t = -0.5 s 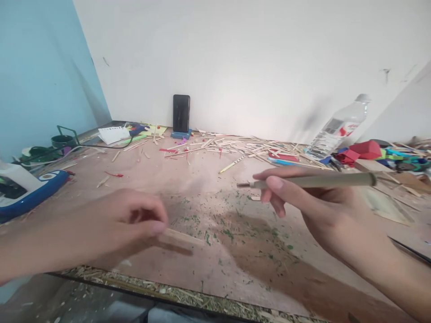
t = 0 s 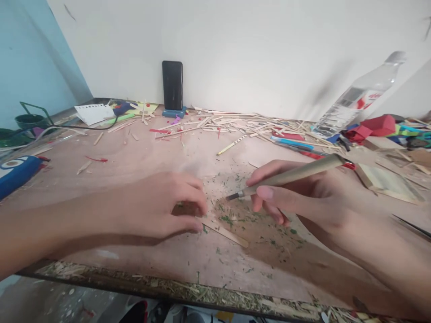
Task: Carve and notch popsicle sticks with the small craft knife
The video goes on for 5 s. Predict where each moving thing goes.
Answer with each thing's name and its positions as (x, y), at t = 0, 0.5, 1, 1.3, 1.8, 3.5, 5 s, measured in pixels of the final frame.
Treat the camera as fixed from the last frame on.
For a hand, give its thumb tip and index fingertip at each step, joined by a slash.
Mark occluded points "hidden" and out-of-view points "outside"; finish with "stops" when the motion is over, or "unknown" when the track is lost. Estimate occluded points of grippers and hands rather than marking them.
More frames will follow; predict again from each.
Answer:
craft knife with olive handle: (286, 177) (304, 190) (280, 214) (276, 222) (275, 227) (280, 246) hidden
wooden popsicle stick: (219, 232) (219, 228) (222, 233) (220, 236) (219, 234) (217, 248) (232, 253)
left hand: (204, 223)/(203, 224) (205, 216)/(202, 225) (206, 230)/(201, 235) (209, 240)/(201, 240) (213, 267)/(235, 219) (224, 285)/(239, 227) (200, 230)/(208, 250)
right hand: (251, 191)/(249, 187) (260, 207)/(258, 203) (244, 230)/(238, 228) (241, 244)/(235, 230) (246, 247)/(233, 242) (240, 262)/(231, 256) unknown

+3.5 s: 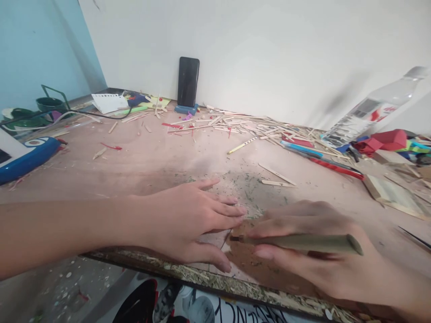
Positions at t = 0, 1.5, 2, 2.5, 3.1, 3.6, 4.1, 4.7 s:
craft knife with olive handle: (296, 241) hidden hidden hidden (277, 210) (278, 207) (280, 210) (281, 211)
wooden popsicle stick: (227, 241) (243, 247) stops
left hand: (234, 276)/(249, 224) (211, 223)/(219, 242) (213, 222)/(220, 243) (217, 223)/(223, 242) (218, 226)/(224, 242) (219, 226)/(225, 241) stops

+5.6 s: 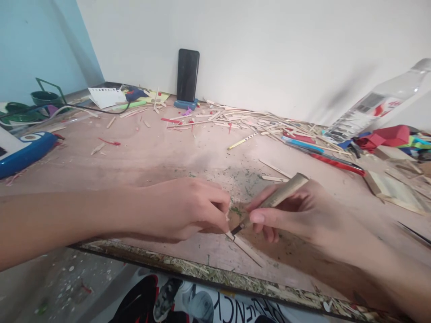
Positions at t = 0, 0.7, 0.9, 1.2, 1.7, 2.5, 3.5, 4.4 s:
craft knife with olive handle: (271, 202) (283, 202) (279, 206) (285, 215) (266, 202) hidden (272, 200) (291, 202)
wooden popsicle stick: (240, 246) (240, 244) (241, 245) (243, 245) (240, 248) (240, 231) (240, 235) (233, 249)
left hand: (218, 221)/(219, 237) (219, 224)/(226, 236) (220, 222)/(228, 236) (214, 219)/(215, 236) (213, 218)/(217, 236) (224, 219)/(225, 227) (224, 218)/(225, 229) (218, 230)/(214, 241)
right hand: (243, 221)/(249, 218) (253, 223)/(254, 218) (250, 229)/(251, 223) (248, 240)/(251, 232) (243, 224)/(250, 225) unknown

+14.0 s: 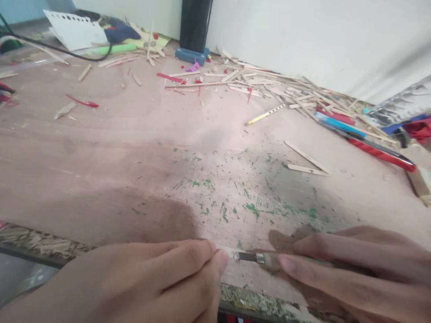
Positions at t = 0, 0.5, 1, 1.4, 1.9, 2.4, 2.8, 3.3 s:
craft knife with olive handle: hidden hidden (280, 256) (279, 252) (280, 252) (282, 248) (286, 247) (285, 245)
wooden popsicle stick: (230, 253) (229, 246) (233, 246) (231, 246) (229, 246) (231, 243) stops
left hand: (206, 298)/(222, 275) (203, 300)/(218, 281) (203, 304)/(219, 283) (206, 302)/(221, 283) (208, 297)/(217, 281) (205, 295)/(217, 282) (206, 297)/(219, 282) (204, 298)/(220, 286)

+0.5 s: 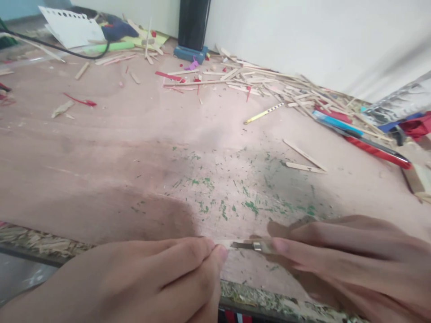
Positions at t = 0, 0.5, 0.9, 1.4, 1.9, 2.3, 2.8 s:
craft knife with olive handle: hidden (279, 253) (278, 249) (279, 249) (281, 245) (284, 244) (284, 242)

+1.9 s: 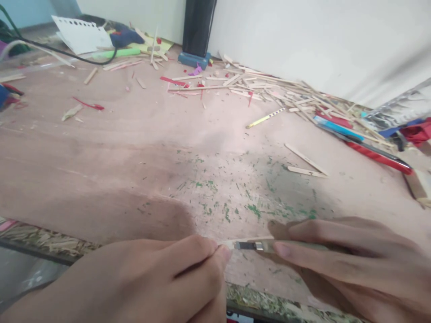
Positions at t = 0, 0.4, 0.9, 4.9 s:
right hand: (307, 261)/(269, 251) (321, 256)/(273, 247) (308, 261)/(269, 250) unknown

